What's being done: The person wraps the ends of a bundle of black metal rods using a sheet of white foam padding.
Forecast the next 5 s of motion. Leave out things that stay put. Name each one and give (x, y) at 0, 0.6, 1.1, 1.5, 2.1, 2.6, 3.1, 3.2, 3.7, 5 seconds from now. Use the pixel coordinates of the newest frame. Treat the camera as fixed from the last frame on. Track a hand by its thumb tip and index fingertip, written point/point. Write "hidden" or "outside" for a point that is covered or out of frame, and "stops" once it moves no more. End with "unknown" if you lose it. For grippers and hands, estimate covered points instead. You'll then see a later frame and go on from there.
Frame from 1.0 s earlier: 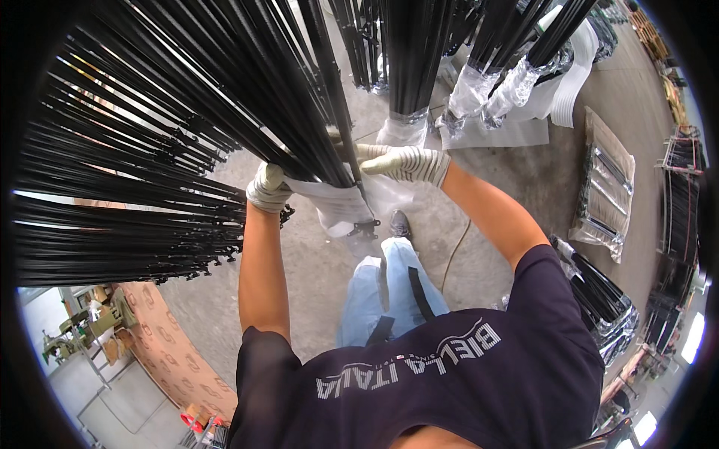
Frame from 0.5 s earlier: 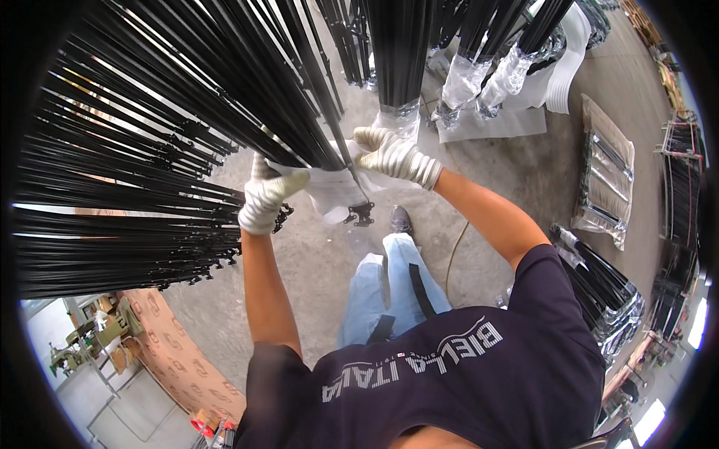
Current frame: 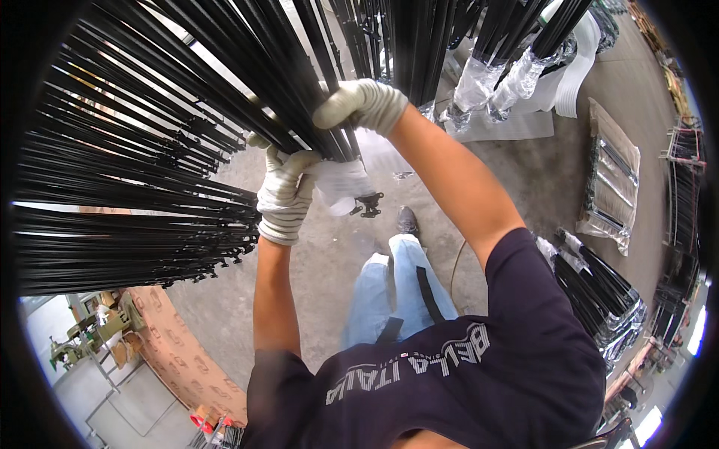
bundle of black metal rods: (281, 79) (281, 90) (296, 87) (303, 86) (297, 108) (328, 102) (337, 104) (334, 109) (324, 110) (300, 102)
white foam padding sheet: (340, 183) (322, 208) (327, 193) (356, 191) (358, 208) (349, 199) (352, 198) (354, 203) (365, 201) (358, 200)
left hand: (315, 170)/(317, 159) (283, 186)/(281, 183) (345, 122)/(351, 110) (360, 135)/(364, 126) (313, 200)/(335, 202) (330, 210)/(344, 214) (321, 198)/(319, 198) (341, 193)/(315, 175) (351, 198)/(349, 164) (323, 175)/(322, 164)
right hand: (315, 124)/(287, 114) (306, 149)/(250, 131) (328, 162)/(314, 128) (368, 139)/(358, 99) (350, 154)/(354, 148) (368, 155)/(368, 150) (379, 169)/(363, 160) (379, 179)/(366, 172) (426, 210)/(441, 208) (315, 238)/(323, 228)

